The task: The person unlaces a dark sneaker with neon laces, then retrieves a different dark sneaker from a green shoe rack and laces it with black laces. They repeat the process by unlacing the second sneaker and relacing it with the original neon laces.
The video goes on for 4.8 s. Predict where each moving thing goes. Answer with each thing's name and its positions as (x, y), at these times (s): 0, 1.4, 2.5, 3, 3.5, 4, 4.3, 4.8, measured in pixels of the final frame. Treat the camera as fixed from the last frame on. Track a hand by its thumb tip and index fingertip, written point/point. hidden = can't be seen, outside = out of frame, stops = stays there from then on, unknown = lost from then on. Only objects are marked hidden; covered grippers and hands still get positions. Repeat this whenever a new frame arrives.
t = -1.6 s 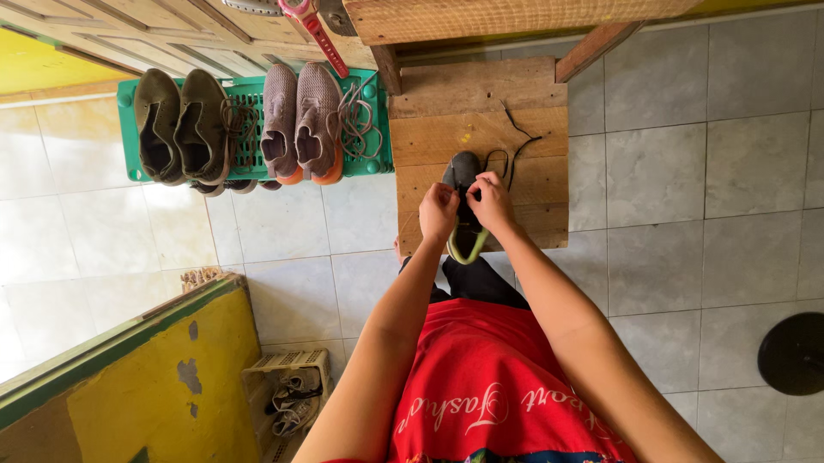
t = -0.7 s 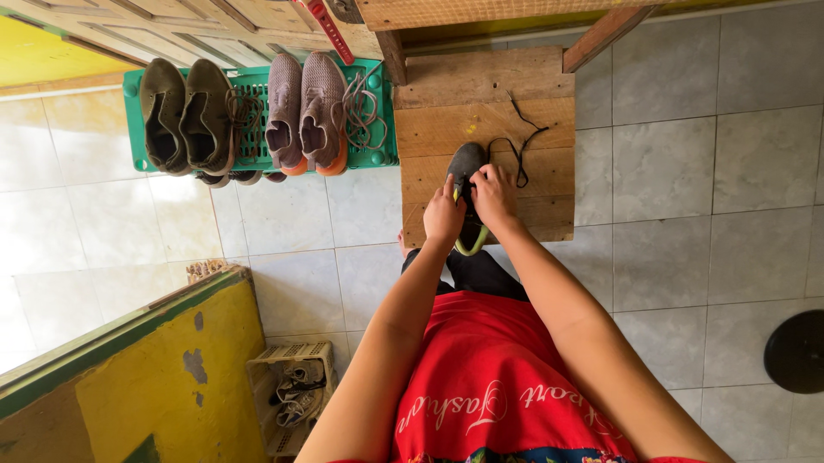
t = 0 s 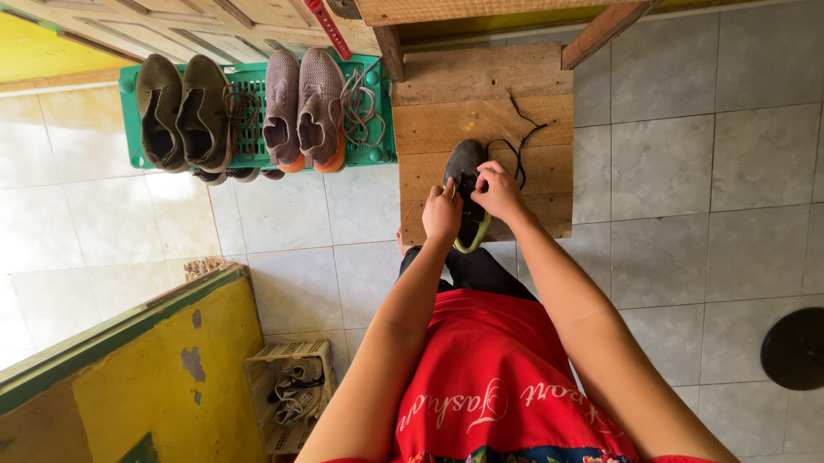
long thin black shoelace: (514, 149) (502, 148) (501, 146) (497, 150) stops
left hand: (458, 195)/(452, 179) (466, 183)/(463, 168) (472, 186)/(471, 176) (444, 176)/(436, 166) (472, 189)/(471, 176) (449, 178)/(437, 171) (473, 186)/(469, 175) (449, 180)/(440, 172)

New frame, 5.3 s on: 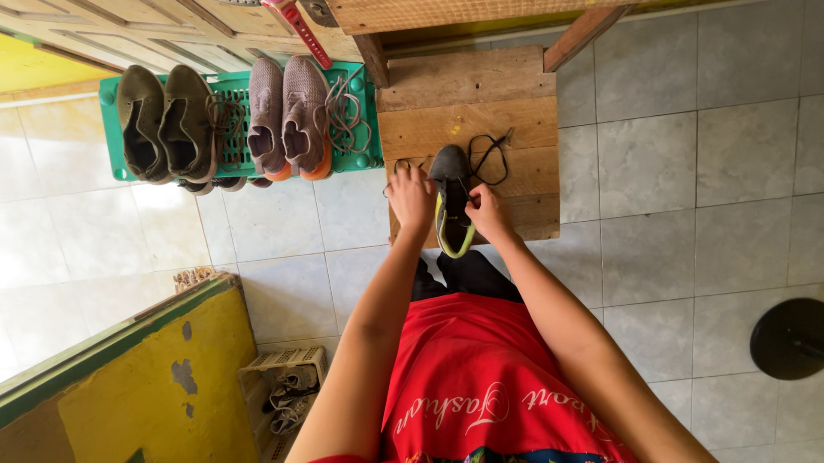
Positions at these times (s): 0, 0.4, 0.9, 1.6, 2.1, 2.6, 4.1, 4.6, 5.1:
left hand: (430, 179)/(418, 173) (447, 201)/(436, 194) (442, 203)/(431, 187) (439, 201)/(430, 186) stops
right hand: (467, 203)/(472, 195) (464, 172)/(465, 162) (476, 179)/(478, 181) (481, 181)/(482, 169) (498, 178)/(499, 179) (472, 178)/(475, 181) (472, 177)/(475, 179) (471, 182)/(467, 165) (521, 177)/(520, 174)

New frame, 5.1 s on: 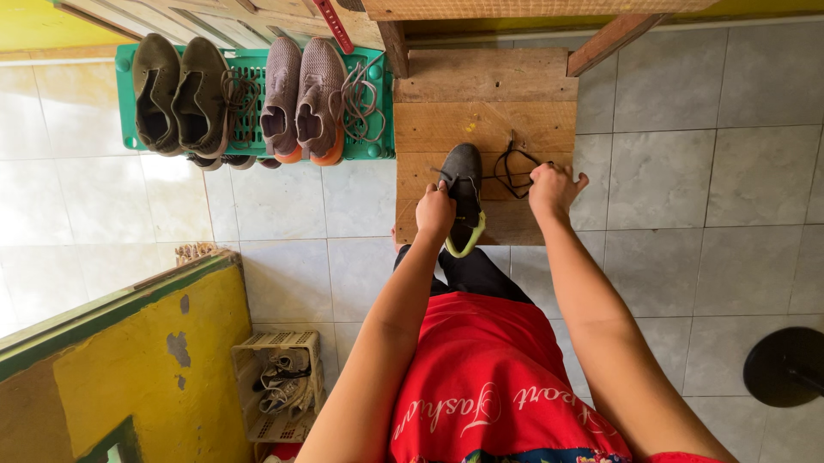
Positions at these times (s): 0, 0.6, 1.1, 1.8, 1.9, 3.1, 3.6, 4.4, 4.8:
left hand: (450, 197)/(443, 188) (449, 196)/(442, 188) (453, 193)/(440, 175) (449, 185)/(446, 183) (450, 185)/(446, 183) (474, 191)/(464, 189) stops
right hand: (535, 184)/(534, 181) (513, 179)/(510, 172) (476, 176)/(480, 164) (462, 187)/(465, 179) (463, 187)/(464, 180) (475, 172)/(480, 171) (470, 179)/(481, 175) (475, 173)/(481, 175) (478, 174)/(483, 174)

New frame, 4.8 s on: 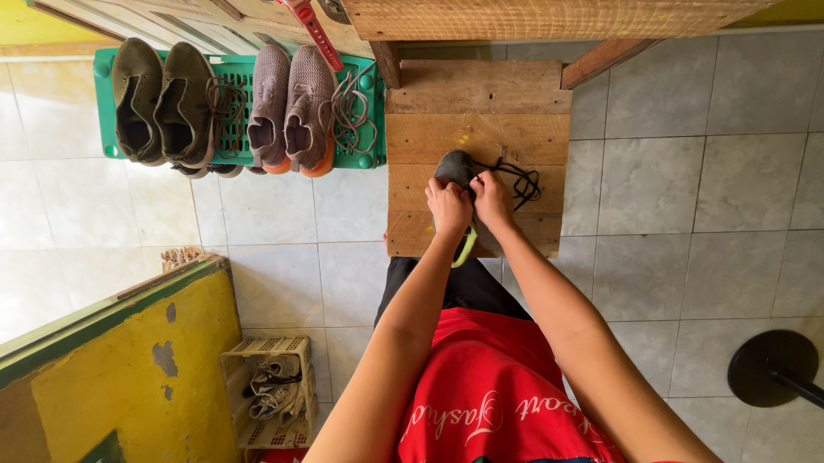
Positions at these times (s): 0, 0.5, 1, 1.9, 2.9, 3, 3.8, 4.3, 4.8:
dark sneaker with neon trim: (460, 203) (457, 202) (454, 208) (330, 245) (300, 174) (297, 163) (283, 161) stops
long thin black shoelace: (520, 181) (511, 174) (481, 181) (367, 239) (354, 181) (359, 172) (357, 155) (350, 159) (331, 165)
left hand: (466, 193)/(460, 192) (467, 195)/(461, 192) (447, 221)/(425, 216) (311, 278)/(312, 280) (280, 162)/(279, 161) (275, 147)/(272, 146) (300, 183)/(300, 179) (334, 189)/(332, 181) (279, 183)/(260, 176)
right hand: (473, 180)/(478, 181) (498, 183)/(505, 185) (485, 190)/(487, 170) (361, 239)/(364, 237) (352, 177)/(355, 176) (354, 170)/(358, 168) (360, 156)/(346, 144) (353, 158)/(346, 148) (297, 185)/(295, 177)

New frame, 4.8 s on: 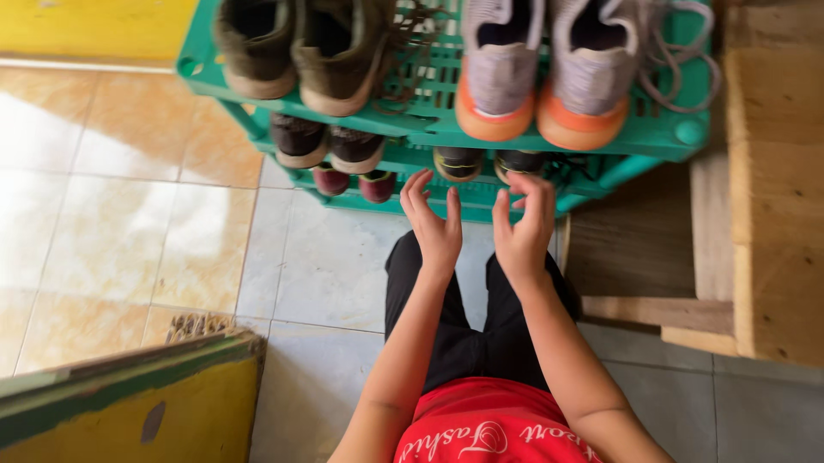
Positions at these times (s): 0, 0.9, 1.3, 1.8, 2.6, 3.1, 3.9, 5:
black knit sneaker with patterned heel: (355, 149) (356, 160) (367, 187) (375, 209) (381, 231) (787, 162) outside outside
flat black shoelace: hidden hidden hidden (366, 163) (352, 223) (697, 115) outside outside
left hand: (454, 190)/(429, 171) (350, 183)/(330, 164) (340, 217)/(341, 204) (344, 227)/(350, 220) (390, 285)/(361, 268) (667, 300)/(583, 223) outside outside
right hand: (501, 191)/(511, 174) (365, 181)/(371, 150) (375, 226)/(383, 192) (388, 280)/(393, 240) (462, 325)/(438, 279) outside outside outside

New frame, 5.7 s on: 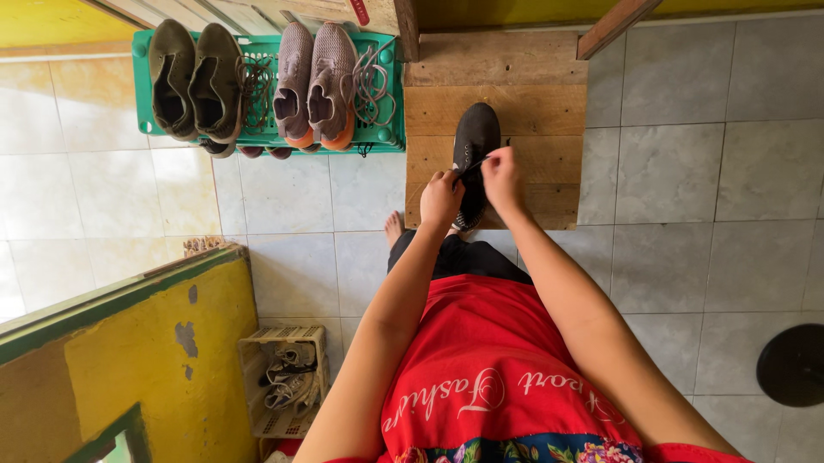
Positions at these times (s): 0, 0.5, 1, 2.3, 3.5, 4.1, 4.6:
flat black shoelace: (471, 166) (496, 163) (507, 159) (479, 168) (488, 167) (436, 137) (432, 130)
left hand: (461, 181)/(456, 179) (460, 184)/(454, 182) (471, 177)/(473, 169) (471, 177)/(463, 177) (473, 174)/(473, 163) (472, 174)/(472, 160) (459, 160)/(457, 142)
right hand: (487, 158)/(490, 153) (512, 149)/(515, 150) (476, 184)/(487, 179) (481, 177)/(484, 167) (478, 184)/(488, 178) stops

